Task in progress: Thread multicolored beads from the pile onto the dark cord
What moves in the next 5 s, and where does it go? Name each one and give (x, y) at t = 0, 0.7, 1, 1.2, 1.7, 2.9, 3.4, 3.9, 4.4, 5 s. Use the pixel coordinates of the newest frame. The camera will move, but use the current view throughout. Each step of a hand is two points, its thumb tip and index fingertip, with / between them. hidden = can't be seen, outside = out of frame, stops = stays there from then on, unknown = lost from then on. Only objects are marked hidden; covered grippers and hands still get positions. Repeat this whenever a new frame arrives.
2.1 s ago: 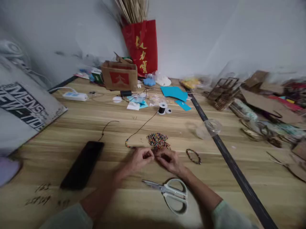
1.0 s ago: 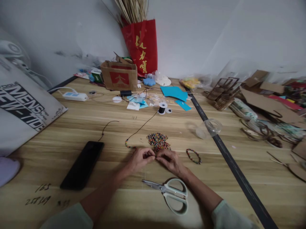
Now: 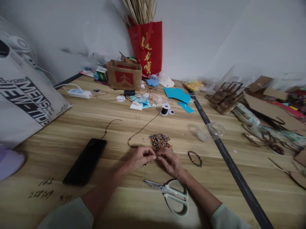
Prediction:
left hand: (157, 157)/(154, 159) (153, 148)/(150, 150) (153, 149)/(151, 151) (153, 148)/(151, 150) (152, 148)/(150, 149) (153, 152)/(152, 151) (160, 158)/(156, 156) (159, 156)/(155, 156) (160, 157)/(155, 157) (159, 158)/(156, 158)

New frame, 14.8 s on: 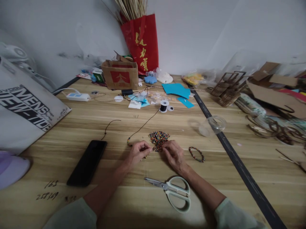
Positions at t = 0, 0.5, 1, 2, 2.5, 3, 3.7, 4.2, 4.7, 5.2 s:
left hand: (153, 150)/(149, 151) (153, 151)/(149, 152) (153, 151)/(150, 152) (154, 152)/(151, 153) (154, 152)/(151, 153) (154, 152)/(151, 153) (153, 153)/(151, 155) (153, 155)/(153, 157) stops
right hand: (165, 148)/(161, 149) (168, 147)/(162, 147) (161, 151)/(159, 149) (161, 149)/(158, 149) (160, 149)/(158, 150) (159, 155)/(156, 156) (158, 157)/(157, 160) (159, 156)/(158, 157) stops

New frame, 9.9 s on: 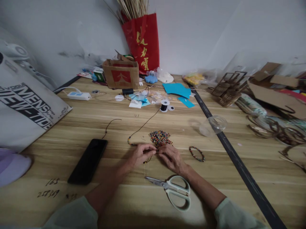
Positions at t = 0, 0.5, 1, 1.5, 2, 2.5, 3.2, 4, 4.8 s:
right hand: (160, 155)/(158, 155) (161, 153)/(158, 154) (165, 148)/(163, 149) (163, 149)/(161, 149) (163, 149)/(162, 150) (159, 155)/(158, 156) stops

